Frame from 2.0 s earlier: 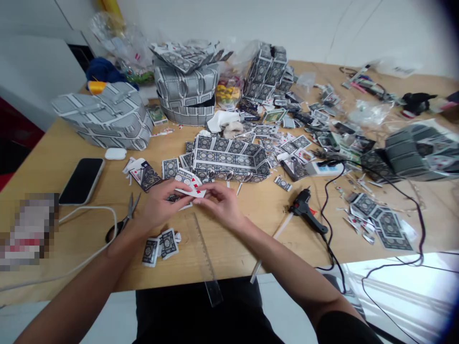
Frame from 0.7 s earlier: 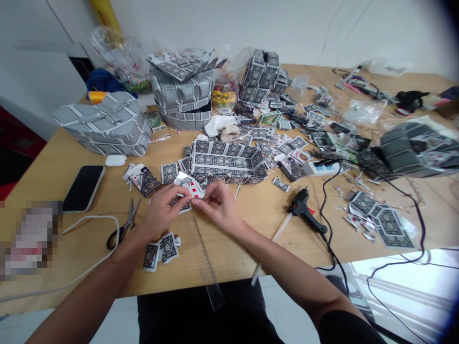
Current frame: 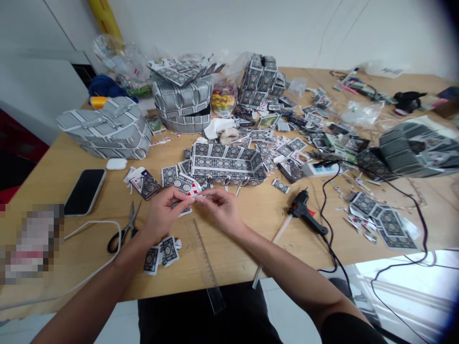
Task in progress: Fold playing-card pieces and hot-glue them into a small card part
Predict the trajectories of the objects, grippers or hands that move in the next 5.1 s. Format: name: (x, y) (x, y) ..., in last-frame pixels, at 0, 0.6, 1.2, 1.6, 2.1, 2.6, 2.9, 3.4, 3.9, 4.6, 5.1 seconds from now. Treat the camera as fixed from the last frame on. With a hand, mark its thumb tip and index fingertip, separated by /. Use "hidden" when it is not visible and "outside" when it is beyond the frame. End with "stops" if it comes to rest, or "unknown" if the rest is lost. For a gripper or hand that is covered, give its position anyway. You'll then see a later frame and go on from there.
folded playing-card piece with red diamonds: (189, 186) (188, 188) (187, 188) (187, 190) (187, 190) (185, 189) (186, 188) (198, 193) (196, 191) stops
left hand: (192, 199)/(186, 202) (195, 199)/(185, 187) (195, 198)/(185, 188) (195, 199)/(187, 188) (195, 199)/(186, 189) (194, 198)/(184, 190) (193, 200)/(184, 188) (193, 199)/(187, 188) (196, 202)/(190, 211) (194, 203)/(188, 210) (194, 203)/(187, 209)
right hand: (196, 199)/(197, 197) (197, 199)/(199, 199) (196, 200)/(201, 195) (197, 197)/(199, 196) (197, 199)/(198, 194) (200, 194)/(199, 194) (198, 196)/(200, 193) (190, 208)/(196, 214) (194, 202)/(198, 214) stops

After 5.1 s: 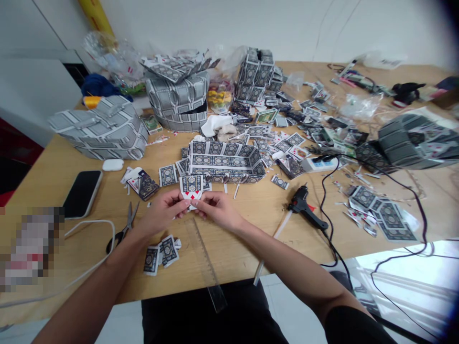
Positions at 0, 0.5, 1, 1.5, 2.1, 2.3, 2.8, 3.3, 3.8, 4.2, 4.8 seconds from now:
left hand: (192, 202)/(185, 209) (188, 194)/(183, 208) (188, 195)/(183, 208) (191, 198)/(185, 209) (190, 201)/(183, 208) (193, 199)/(187, 210) (194, 203)/(185, 216) (194, 209)/(186, 217) (192, 205)/(188, 217) (186, 197)/(181, 204) (189, 197)/(186, 209)

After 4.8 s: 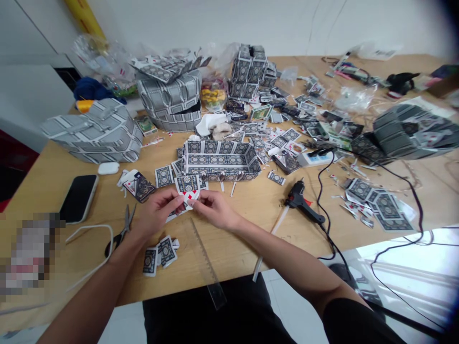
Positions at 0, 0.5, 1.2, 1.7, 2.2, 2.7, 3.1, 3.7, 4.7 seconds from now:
folded playing-card piece with red diamonds: (188, 189) (188, 189) (187, 191) (187, 191) (189, 200) (190, 200) (190, 196) stops
left hand: (185, 198)/(182, 210) (190, 204)/(185, 214) (189, 205)/(186, 210) (189, 203)/(187, 203) (186, 202)/(185, 198) (181, 204)/(187, 202) (190, 199)/(186, 201) (186, 197)/(183, 200) (185, 196)/(188, 189)
right hand: (185, 204)/(197, 211) (185, 202)/(195, 210) (189, 198)/(196, 211) (188, 198)/(193, 201) (192, 198)/(190, 196) (198, 196)/(188, 198) (189, 199)/(194, 194) (189, 199)/(194, 200) (194, 188)/(195, 191)

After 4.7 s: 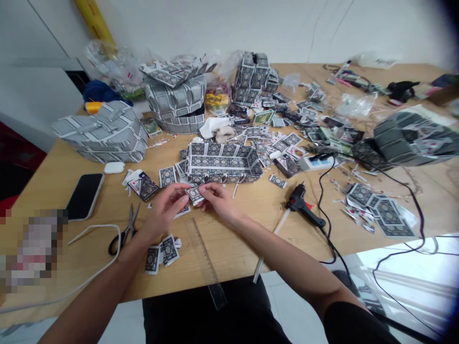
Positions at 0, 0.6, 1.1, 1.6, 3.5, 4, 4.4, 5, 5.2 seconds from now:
folded playing-card piece with red diamonds: (195, 196) (197, 203) (186, 196) (189, 203) (257, 270) (306, 217) (301, 225) (310, 239) (281, 247)
black hot glue gun: (300, 203) (300, 203) (300, 203) (300, 203) (300, 203) (300, 203) (298, 205) (289, 217) (261, 223)
left hand: (189, 195)/(191, 189) (188, 203)/(195, 192) (184, 193)/(178, 206) (186, 195)/(180, 209) (258, 283)/(254, 276) (251, 275)/(245, 283) (251, 274)/(246, 282) unknown
right hand: (198, 188)/(198, 191) (197, 194)/(197, 192) (195, 198)/(197, 193) (191, 200)/(197, 202) (266, 268)/(256, 266) (311, 219)/(305, 221) (307, 226)/(303, 226) (309, 238)/(295, 241) (282, 248)/(271, 249)

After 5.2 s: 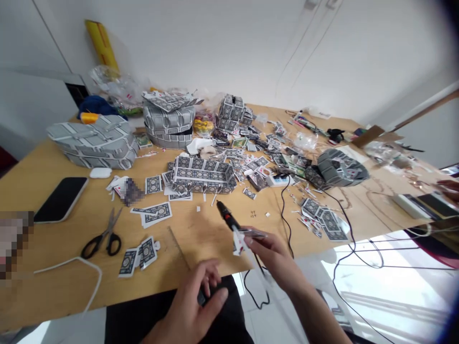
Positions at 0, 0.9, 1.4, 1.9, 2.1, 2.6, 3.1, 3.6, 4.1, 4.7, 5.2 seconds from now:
folded playing-card piece with red diamonds: (245, 239) (209, 235) (203, 199) (202, 203) (204, 198) (206, 197) (201, 201) (202, 202) (204, 206) (200, 203) (200, 203)
black hot glue gun: (231, 222) (190, 242) (163, 256) (170, 253) (176, 254) (171, 241) (170, 240) (167, 238) (176, 239) (175, 243) (175, 244)
right hand: (245, 238)/(238, 243) (210, 234)/(202, 239) (206, 200)/(216, 198) (206, 203)/(202, 204) (209, 198)/(205, 200) (211, 199)/(208, 202) (207, 210)/(201, 209) (209, 217)/(205, 214) (211, 212)/(205, 211) (207, 211)/(199, 208) (206, 209)/(199, 209)

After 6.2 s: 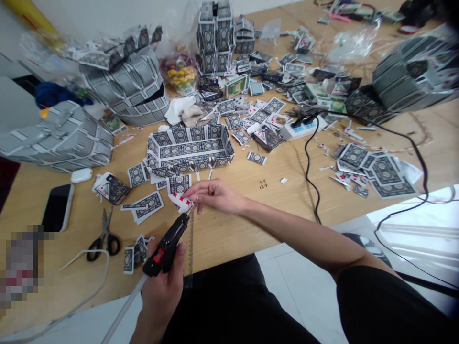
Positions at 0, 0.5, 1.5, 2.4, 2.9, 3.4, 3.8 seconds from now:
folded playing-card piece with red diamonds: (180, 193) (180, 194) (180, 195) (180, 197) (188, 194) (186, 204) (183, 208)
black hot glue gun: (167, 247) (167, 247) (165, 244) (169, 247) (143, 259) (147, 229) (146, 225)
left hand: (181, 246)/(174, 244) (181, 245)/(175, 248) (180, 243)/(179, 248) (182, 247)/(179, 245) (165, 250)/(162, 249) (165, 220)/(170, 213) (161, 219)/(167, 210)
right hand: (190, 200)/(183, 199) (189, 200)/(184, 199) (189, 203)/(185, 200) (189, 203)/(186, 202) (190, 198)/(205, 181) (189, 212)/(197, 190) (190, 221)/(194, 213)

